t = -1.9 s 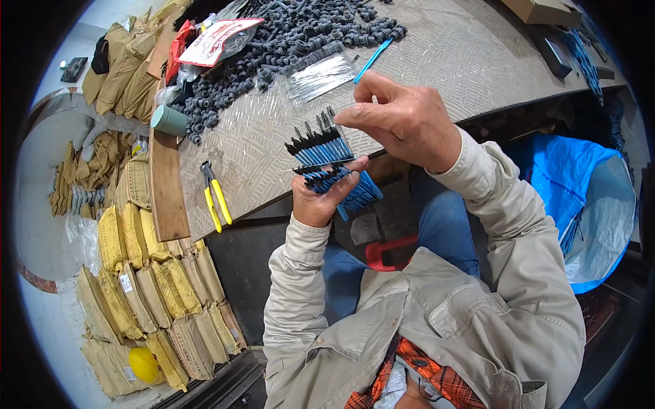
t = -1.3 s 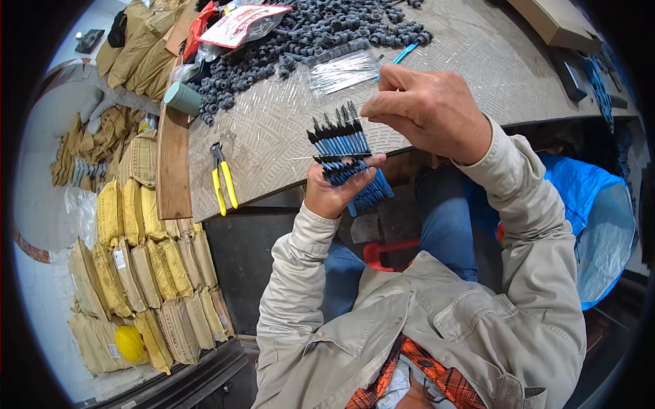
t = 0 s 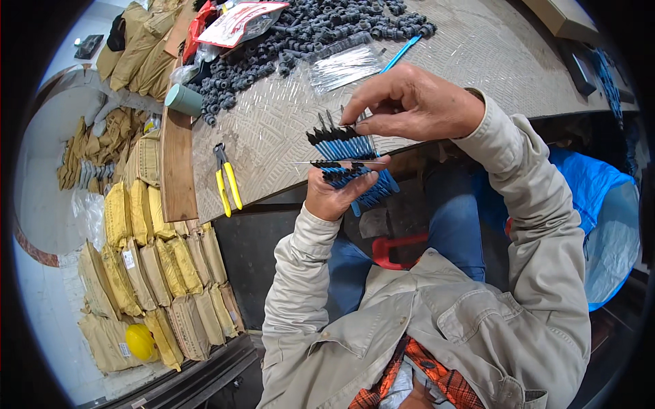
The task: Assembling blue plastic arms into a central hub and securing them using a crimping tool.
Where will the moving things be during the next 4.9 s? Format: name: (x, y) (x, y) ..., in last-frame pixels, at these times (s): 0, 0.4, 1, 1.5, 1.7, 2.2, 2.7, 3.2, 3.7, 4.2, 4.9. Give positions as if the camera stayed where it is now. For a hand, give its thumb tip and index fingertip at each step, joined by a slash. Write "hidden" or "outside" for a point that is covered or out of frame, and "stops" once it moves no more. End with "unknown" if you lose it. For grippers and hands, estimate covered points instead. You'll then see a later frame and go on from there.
bundle of blue plastic arms: (348, 158) (345, 159) (345, 157) (345, 162) (343, 165) (344, 165) (345, 170) (340, 164) (345, 167) (339, 170) (345, 164)
left hand: (374, 177)/(379, 160) (373, 178)/(375, 160) (377, 179)/(376, 165) (378, 179)/(379, 164) (376, 181)/(378, 165) (371, 184)/(373, 168) (366, 192)/(372, 175) (371, 188)/(365, 170) (374, 190)/(372, 166) (370, 194)/(371, 172) (376, 189)/(379, 172)
right hand: (368, 131)/(354, 128) (364, 130)/(350, 129) (371, 124)/(351, 120) (357, 131)/(344, 127) (353, 137)/(342, 133) (348, 142)/(332, 139) (342, 146)/(327, 147) (350, 137)/(333, 131) (336, 145)/(324, 138) (335, 143)/(324, 137) (327, 125)/(324, 121)

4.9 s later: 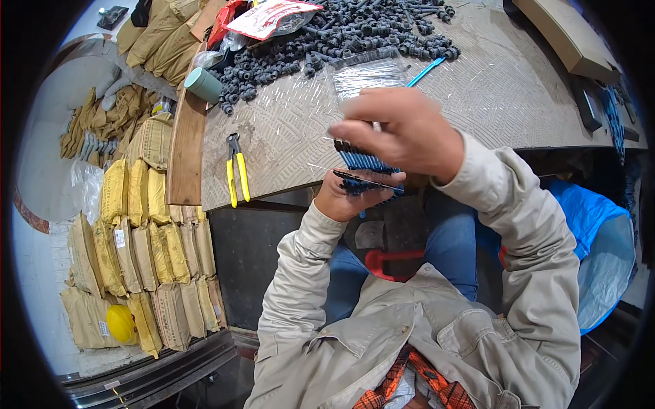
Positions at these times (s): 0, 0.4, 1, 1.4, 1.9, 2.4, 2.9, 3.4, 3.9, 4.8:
bundle of blue plastic arms: (364, 169) (371, 163) (374, 170) (377, 178) (375, 182) (377, 188) (382, 195) (384, 201) stops
left hand: (391, 197)/(396, 180) (393, 195)/(399, 178) (393, 206)/(402, 189) (396, 210)/(405, 194) (397, 217)/(408, 203) (398, 226)/(406, 196) (366, 250)/(380, 192) (354, 222)/(373, 160) (364, 207)/(392, 154) (365, 195)/(389, 155)
right hand: (358, 127)/(355, 123) (425, 153)/(409, 143) (387, 171)/(363, 145) (392, 173)/(369, 150) (381, 180)/(358, 152) (375, 171)/(358, 152) (369, 163)/(358, 150) (369, 150)/(354, 131) (376, 65)/(377, 65) (406, 119)/(403, 118)

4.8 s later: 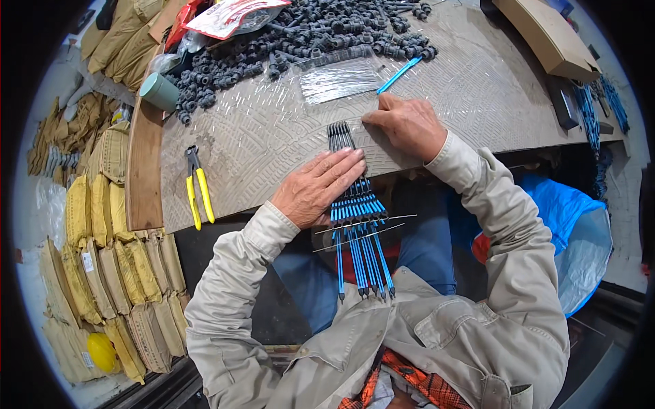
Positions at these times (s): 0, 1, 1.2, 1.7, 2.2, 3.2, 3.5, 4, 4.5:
bundle of blue plastic arms: (357, 212) (361, 211) (364, 211) (368, 212) (355, 234) (351, 196) (431, 212) (450, 248) (445, 247)
left hand: (335, 207)/(361, 164) (337, 210)/(363, 162) (339, 212)/(364, 162) (348, 217)/(368, 160) (371, 202)/(365, 149) (359, 187)/(350, 151) (417, 229)/(418, 198) (408, 231)/(419, 221) (422, 55)/(428, 49)
right hand: (377, 124)/(373, 122) (362, 117)/(361, 115) (356, 118)/(355, 115) (360, 110)/(355, 103) (357, 220)/(364, 206) (342, 205)/(327, 174) (421, 229)/(402, 206) (441, 244)/(429, 236) (434, 247)/(422, 239)

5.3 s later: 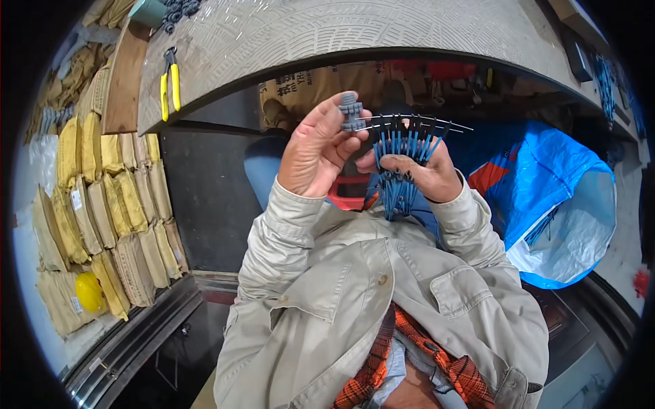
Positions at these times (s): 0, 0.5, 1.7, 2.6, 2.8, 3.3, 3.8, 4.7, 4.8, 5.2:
bundle of blue plastic arms: (401, 158) (399, 155) (409, 156) (402, 161) (407, 164) (403, 177) (405, 193) stops
grey plastic hub: (352, 112) (350, 108) (374, 108) (364, 115) (364, 117) (358, 128) (357, 152) (352, 157) (360, 159) (365, 170)
left hand: (333, 116)/(347, 97) (331, 109)/(350, 89) (373, 142)/(366, 97) (368, 133)/(359, 98) (366, 137)/(357, 102) (359, 142)/(363, 115) (345, 165)/(356, 124) (342, 162)/(361, 135) (350, 169)/(369, 142) (355, 184)/(371, 151)
right hand: (385, 164)/(372, 146) (381, 161)/(371, 153) (387, 164)/(382, 139) (383, 162)/(384, 135) (385, 153)/(393, 124) (382, 161)/(388, 141) (390, 171)/(387, 146) (380, 167)/(372, 140) (388, 165)/(379, 137) (386, 175)/(382, 155)

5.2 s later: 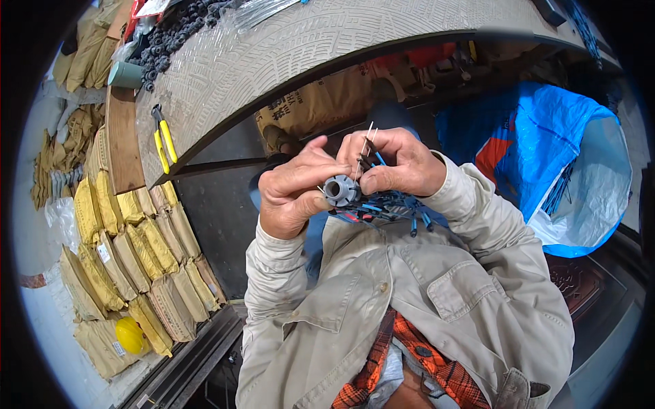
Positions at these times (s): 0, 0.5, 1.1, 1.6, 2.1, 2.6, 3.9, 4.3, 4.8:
bundle of blue plastic arms: (381, 202) (398, 187) (348, 159) (349, 171) (353, 181) (356, 144) (368, 152) (365, 149) (357, 150)
grey plastic hub: (341, 191) (371, 154) (310, 148) (308, 146) (316, 146) (310, 120) (328, 84) (314, 104) (301, 123)
left hand: (333, 207)/(344, 170) (381, 211)/(373, 144) (325, 161)/(311, 134) (320, 158)/(305, 130) (332, 159)/(314, 131) (334, 128)/(312, 108) (347, 102)/(335, 86) (336, 119)/(322, 102) (321, 132)/(306, 114)
right hand: (361, 192)/(357, 171) (371, 199)/(388, 178) (335, 166)/(347, 156) (340, 163)/(338, 144) (338, 167)/(329, 140) (375, 146)/(391, 106) (379, 204)/(372, 204) (385, 157)/(382, 141) (361, 140)/(359, 132)

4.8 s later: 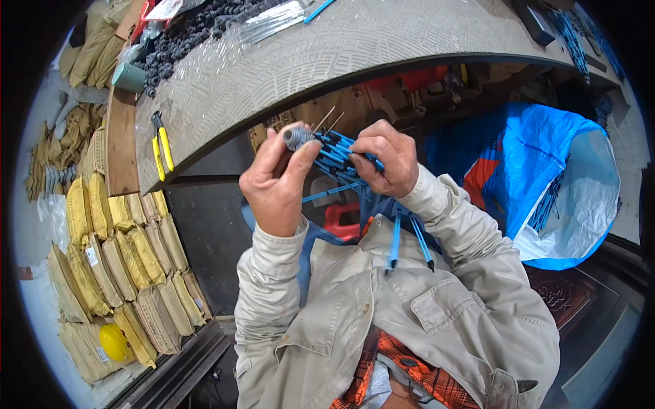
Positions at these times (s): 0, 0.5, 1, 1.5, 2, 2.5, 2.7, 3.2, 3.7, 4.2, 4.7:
bundle of blue plastic arms: (350, 167) (343, 153) (340, 155) (321, 165) (330, 172) (333, 172) (337, 177) (356, 183) (397, 199) (392, 210) (213, 225)
grey plastic hub: (298, 138) (299, 143) (299, 144) (277, 151) (283, 152) (291, 166) (294, 172) (314, 176) (353, 207) (340, 211) (141, 241)
left hand: (316, 148)/(303, 130) (321, 152)/(304, 130) (321, 152)/(302, 130) (292, 156)/(283, 134) (293, 162)/(293, 136) (306, 173)/(306, 140) (301, 182)/(307, 146) (330, 193)/(324, 152) (386, 190)/(366, 181) (366, 196)/(342, 190) (152, 225)/(141, 229)
right hand: (353, 158)/(352, 150) (351, 145)/(350, 130) (348, 146)/(343, 127) (331, 169)/(322, 145) (340, 166)/(321, 149) (347, 186)/(333, 160) (345, 181)/(335, 163) (362, 178)/(350, 171) (393, 201)/(395, 196) (400, 181)/(399, 180) (343, 16)/(346, 17)

